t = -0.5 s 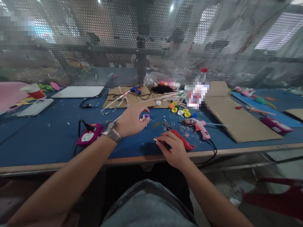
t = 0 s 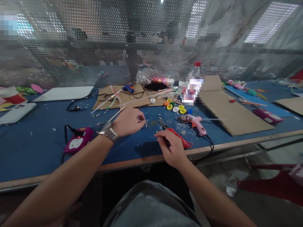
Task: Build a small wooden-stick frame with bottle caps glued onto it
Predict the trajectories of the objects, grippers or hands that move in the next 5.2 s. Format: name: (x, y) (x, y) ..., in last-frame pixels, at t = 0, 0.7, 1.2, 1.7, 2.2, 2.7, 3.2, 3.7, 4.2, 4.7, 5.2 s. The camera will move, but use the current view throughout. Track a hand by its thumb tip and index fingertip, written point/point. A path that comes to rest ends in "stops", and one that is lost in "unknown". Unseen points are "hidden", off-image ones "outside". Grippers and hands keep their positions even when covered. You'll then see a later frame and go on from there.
wooden-stick frame with orange and pink caps: (140, 120) (148, 134) (150, 133) (150, 136) (151, 136) (142, 118) (138, 112) (139, 121) (142, 121) (141, 119) (140, 118)
left hand: (147, 122)/(144, 122) (151, 131)/(151, 131) (156, 130)/(154, 130) (156, 128)/(153, 129) (156, 129)/(153, 130) (147, 115)/(146, 115) (140, 120)/(139, 120) (140, 127)/(140, 125) (138, 126)/(140, 127) (138, 124)/(141, 125) (138, 125)/(142, 123)
right hand: (160, 138)/(154, 136) (155, 131)/(153, 129) (158, 130)/(155, 130) (159, 129)/(154, 130) (158, 129)/(155, 130) (167, 103)/(163, 95) (142, 124)/(145, 122) (144, 126)/(145, 130) (144, 127)/(146, 129) (141, 127)/(144, 129) (143, 126)/(145, 127)

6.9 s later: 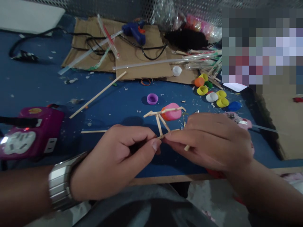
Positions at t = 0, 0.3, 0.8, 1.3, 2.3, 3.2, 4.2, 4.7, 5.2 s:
wooden-stick frame with orange and pink caps: (166, 117) (167, 116) (165, 118) (163, 119) (158, 127) (163, 125) (161, 128) (164, 126) (161, 126)
short wooden stick: (187, 148) (185, 149) (179, 150) (179, 148) (179, 151) (182, 146) (180, 151) (177, 152) (182, 146)
left hand: (157, 138)/(147, 161) (156, 140)/(145, 161) (154, 143)/(142, 161) (154, 144)/(139, 161) (155, 141)/(145, 160) (154, 140)/(149, 156) (153, 144)/(148, 159) (153, 144)/(144, 161) (152, 140)/(145, 157)
right hand: (170, 136)/(167, 139) (170, 137)/(164, 140) (169, 139)/(163, 144) (169, 138)/(166, 146) (171, 137)/(163, 144) (163, 139)/(162, 140) (166, 142)/(166, 149) (165, 142)/(168, 149) (164, 139)/(169, 143)

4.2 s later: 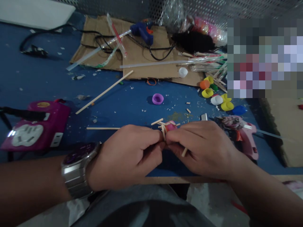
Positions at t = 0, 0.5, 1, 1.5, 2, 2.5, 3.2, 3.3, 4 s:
short wooden stick: (185, 152) (182, 152) (188, 146) (187, 148) (185, 149) (186, 145) (191, 146) (193, 146) (192, 143)
left hand: (159, 143)/(153, 158) (158, 143)/(148, 159) (158, 139)/(150, 155) (159, 138)/(150, 155) (160, 139)/(149, 154) (158, 139)/(161, 143) (159, 135)/(159, 141) (159, 135)/(160, 140) (162, 137)/(161, 140)
right hand: (171, 141)/(170, 149) (170, 142)/(172, 149) (169, 139)/(174, 143) (169, 139)/(169, 141) (170, 138)/(171, 144) (171, 138)/(169, 138) (170, 139)/(172, 139) (171, 139)/(173, 139) (174, 136)/(168, 135)

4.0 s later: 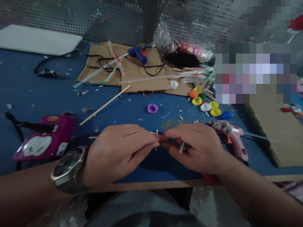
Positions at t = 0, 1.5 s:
wooden-stick frame with orange and pink caps: (158, 138) (157, 146)
short wooden stick: (182, 147) (190, 153)
left hand: (156, 142)/(156, 146) (151, 139)/(151, 143)
right hand: (167, 141)/(161, 141) (174, 145)/(173, 152)

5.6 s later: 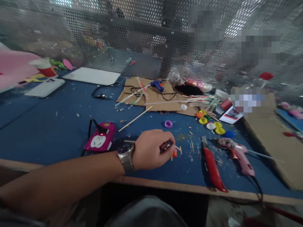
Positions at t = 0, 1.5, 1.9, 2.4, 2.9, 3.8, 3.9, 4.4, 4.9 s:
wooden-stick frame with orange and pink caps: (174, 151) (172, 139) (174, 137) (173, 141) (178, 135) (175, 136) (172, 139) (175, 138) (173, 140)
short wooden stick: hidden (208, 119) (188, 132) (190, 135) (191, 129) (191, 137) (191, 138) (194, 136) (194, 137)
left hand: (174, 147)/(172, 147) (171, 131)/(169, 133) (174, 134)/(173, 134) (174, 137)/(173, 139) (174, 135)/(175, 135) (173, 135)/(176, 135) (174, 137)/(176, 136) (174, 136)/(176, 132) (171, 136)/(172, 138)

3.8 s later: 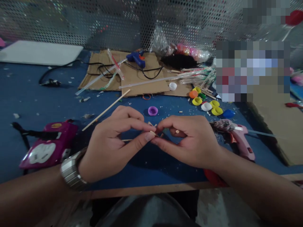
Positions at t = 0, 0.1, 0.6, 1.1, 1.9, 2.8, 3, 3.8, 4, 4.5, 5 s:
wooden-stick frame with orange and pink caps: (154, 132) (150, 138) (153, 137) (151, 140) (151, 140) (149, 138) (148, 137) (145, 138) (144, 141) (143, 139) (142, 138)
short wooden stick: (178, 132) (177, 133) (181, 130) (180, 132) (179, 136) (167, 121) (162, 122) (165, 129) (164, 129) (166, 131) (164, 132)
left hand: (151, 133)/(155, 132) (152, 134)/(154, 133) (152, 133)/(155, 128) (148, 134)/(151, 136) (147, 134)/(150, 138) (145, 131)/(146, 134) (145, 130)/(145, 133) (148, 129)/(149, 130) (148, 129)/(149, 131) (151, 131)/(151, 131) (150, 131)/(150, 129)
right hand: (152, 137)/(157, 134) (153, 137)/(157, 135) (159, 132)/(158, 136) (156, 135)/(157, 136) (156, 136)/(155, 137) (167, 122)/(154, 126) (160, 125)/(148, 120) (158, 129)/(152, 130) (158, 130)/(152, 131) (159, 131)/(154, 132) (158, 131)/(152, 133)

